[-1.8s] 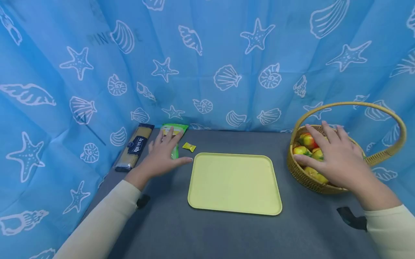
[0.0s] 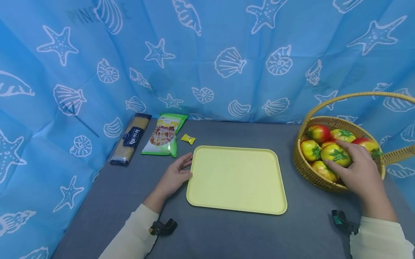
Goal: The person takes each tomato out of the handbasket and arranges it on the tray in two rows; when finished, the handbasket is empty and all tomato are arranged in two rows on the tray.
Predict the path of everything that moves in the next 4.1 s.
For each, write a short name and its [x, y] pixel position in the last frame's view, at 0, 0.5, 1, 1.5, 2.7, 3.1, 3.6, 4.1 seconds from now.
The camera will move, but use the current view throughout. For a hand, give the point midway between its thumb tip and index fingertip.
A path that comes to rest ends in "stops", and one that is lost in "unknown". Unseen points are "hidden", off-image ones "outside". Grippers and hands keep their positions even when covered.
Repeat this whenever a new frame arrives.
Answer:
yellow-red tomato: [335, 155] [340, 153] [323, 150] [297, 153] [242, 155] [222, 157] [208, 155] [204, 151]
right hand: [337, 150] [342, 149] [327, 146] [299, 151] [242, 155] [223, 156] [210, 154] [205, 150]

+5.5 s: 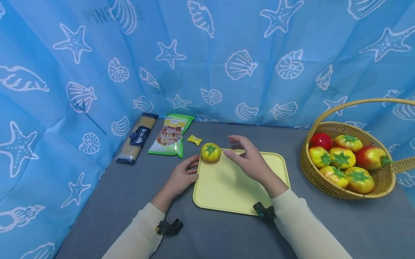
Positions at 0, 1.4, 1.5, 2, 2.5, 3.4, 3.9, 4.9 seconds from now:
yellow-red tomato: [319, 157] [319, 157] [319, 157] [319, 157] [319, 157] [319, 157] [319, 157] [329, 163]
right hand: [230, 145] [314, 146] [321, 146] [346, 144] [348, 149] [331, 161] [335, 160] [330, 158]

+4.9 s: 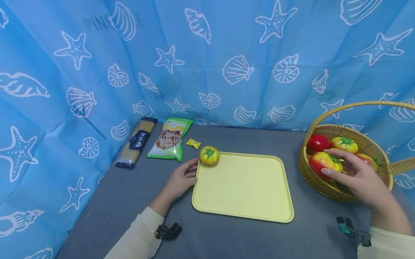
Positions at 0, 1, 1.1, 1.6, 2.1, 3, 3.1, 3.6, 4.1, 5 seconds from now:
yellow-red tomato: [326, 165] [291, 163] [288, 164] [270, 161] [252, 159] [236, 158] [234, 158] [230, 157] stops
right hand: [327, 160] [293, 164] [289, 164] [271, 162] [254, 159] [237, 159] [236, 158] [231, 157] [230, 156] [241, 150]

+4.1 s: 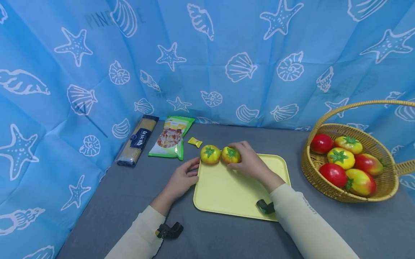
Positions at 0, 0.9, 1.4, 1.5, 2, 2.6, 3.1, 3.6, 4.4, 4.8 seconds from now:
yellow-red tomato: [360, 183] [360, 183] [360, 183] [360, 183] [360, 183] [360, 183] [360, 183] [348, 177] [333, 169] [336, 162]
right hand: [232, 156] [244, 149] [262, 151] [267, 151] [301, 147] [337, 143] [353, 145] [341, 151] [326, 161] [332, 157]

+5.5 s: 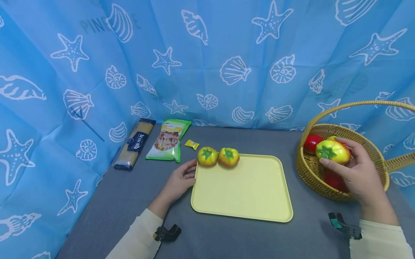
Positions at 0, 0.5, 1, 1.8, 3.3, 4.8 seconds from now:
yellow-red tomato: [333, 153] [320, 154] [293, 157] [264, 161] [251, 158] [251, 158]
right hand: [333, 150] [319, 150] [295, 154] [265, 159] [254, 153] [316, 141]

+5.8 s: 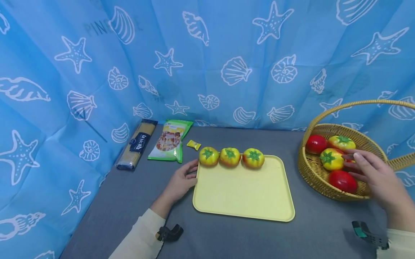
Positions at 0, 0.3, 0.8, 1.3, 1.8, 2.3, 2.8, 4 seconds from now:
yellow-red tomato: [343, 181] [343, 181] [330, 177] [334, 173] [344, 164] [333, 162] [312, 162] [276, 167]
right hand: [350, 154] [342, 159] [328, 168] [333, 166] [346, 159] [336, 158] [316, 158] [278, 167]

